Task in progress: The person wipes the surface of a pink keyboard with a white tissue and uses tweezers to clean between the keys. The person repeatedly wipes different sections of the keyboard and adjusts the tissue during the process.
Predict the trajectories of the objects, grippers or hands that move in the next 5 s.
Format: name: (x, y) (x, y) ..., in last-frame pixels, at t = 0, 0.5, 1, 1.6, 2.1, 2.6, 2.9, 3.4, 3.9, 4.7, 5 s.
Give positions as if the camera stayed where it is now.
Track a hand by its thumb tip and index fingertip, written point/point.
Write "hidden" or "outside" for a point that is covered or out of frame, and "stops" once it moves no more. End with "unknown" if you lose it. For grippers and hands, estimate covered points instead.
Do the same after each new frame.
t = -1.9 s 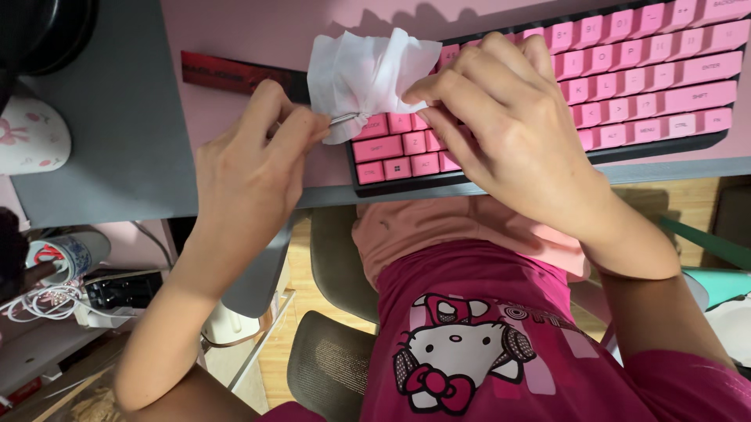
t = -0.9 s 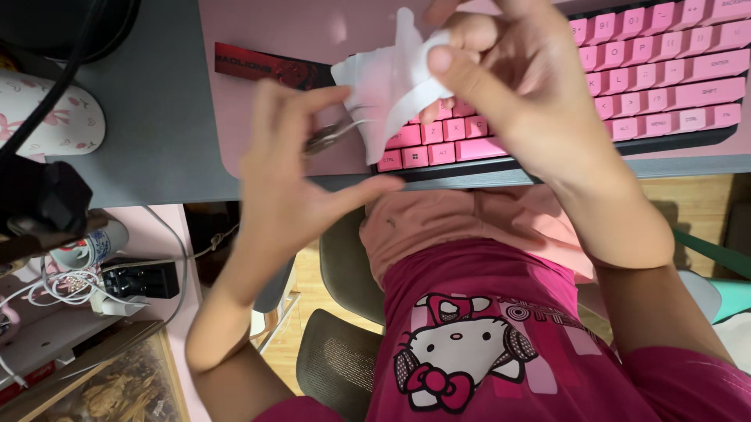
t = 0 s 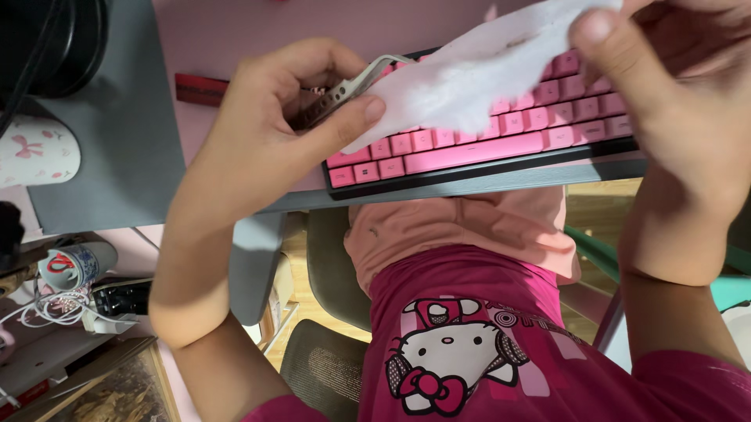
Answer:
white tissue: (475, 76) (512, 64) (566, 13) (643, 39) (620, 48) (593, 51) (587, 50) (564, 49) (557, 47) (505, 57) (485, 63)
curved metal tweezers: (341, 93) (361, 56) (495, 22) (577, 68) (598, 84) (563, 90) (548, 93) (503, 100) (494, 103) (434, 112) (411, 117)
left hand: (379, 111)/(372, 98) (412, 77)/(393, 64) (528, 30)/(527, 3) (599, 90)/(574, 61) (574, 90)/(586, 56) (523, 94)/(542, 74) (503, 101)/(512, 92) (459, 117)/(482, 93) (449, 123)/(467, 102) (408, 126)/(410, 120) (383, 128)/(389, 121)
right hand: (583, 30)/(589, 33) (657, 34)/(647, 45) (726, 8)/(713, 16) (721, 46)/(730, 34) (633, 99)/(644, 77) (622, 110)/(627, 82) (616, 113)/(620, 79) (586, 119)/(599, 94) (562, 119)/(567, 94) (570, 102)/(552, 86) (571, 102)/(554, 87)

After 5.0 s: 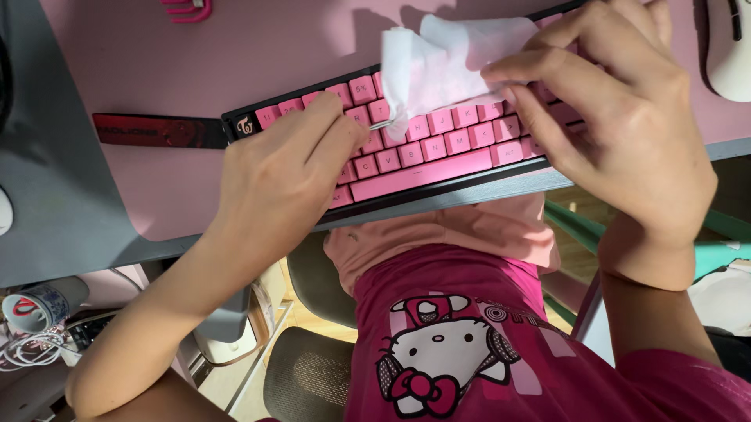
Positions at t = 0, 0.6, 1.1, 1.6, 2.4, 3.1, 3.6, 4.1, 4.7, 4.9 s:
white tissue: (444, 64) (390, 81) (345, 92) (324, 98) (376, 93) (418, 95) (387, 85) (365, 30) (346, 70) (374, 40)
curved metal tweezers: (373, 127) (329, 142) (284, 151) (272, 159) (318, 169) (276, 114) (270, 121) (244, 89) (250, 131) (304, 123)
left hand: (345, 140)/(350, 133) (307, 160)/(309, 154) (273, 162)/(259, 170) (249, 172)/(246, 177) (389, 193)/(314, 115) (349, 111)/(330, 92) (340, 120)/(326, 117) (246, 112)/(250, 81) (268, 141)/(252, 124) (327, 123)/(307, 107)
right hand: (537, 97)/(517, 84) (437, 134)/(425, 118) (402, 146)/(389, 129) (360, 139)/(363, 128) (416, 57)/(405, 55) (442, 22)/outside (432, 71)/(429, 40) (382, 57)/(404, 19) (371, 92)/(372, 79) (388, 65)/(421, 61)

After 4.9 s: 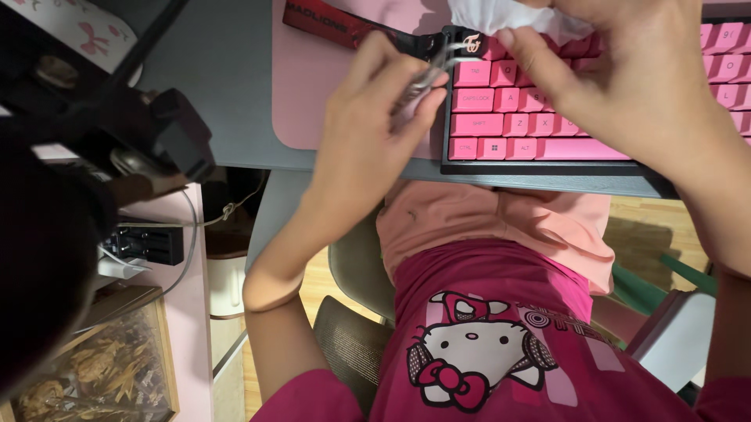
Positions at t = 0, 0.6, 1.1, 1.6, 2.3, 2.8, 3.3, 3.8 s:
white tissue: (510, 16) (496, 19) (492, 24) (513, 17) (492, 22) (474, 27) (483, 29) (515, 16)
curved metal tweezers: (422, 82) (402, 70) (444, 83) (444, 77) (368, 79) (237, 132) (438, 87) (436, 66)
left hand: (444, 87)/(432, 67) (413, 83)/(396, 78) (439, 96)/(427, 75) (449, 90)/(431, 66) (395, 91)/(381, 88) (250, 140)/(233, 139) (442, 92)/(431, 75) (438, 81)/(421, 64)
right hand: (517, 43)/(551, 47) (523, 44)/(529, 22) (512, 48)/(526, 28) (526, 41)/(546, 38) (521, 49)/(536, 39) (515, 55)/(503, 52) (531, 50)/(511, 46) (551, 39)/(546, 27)

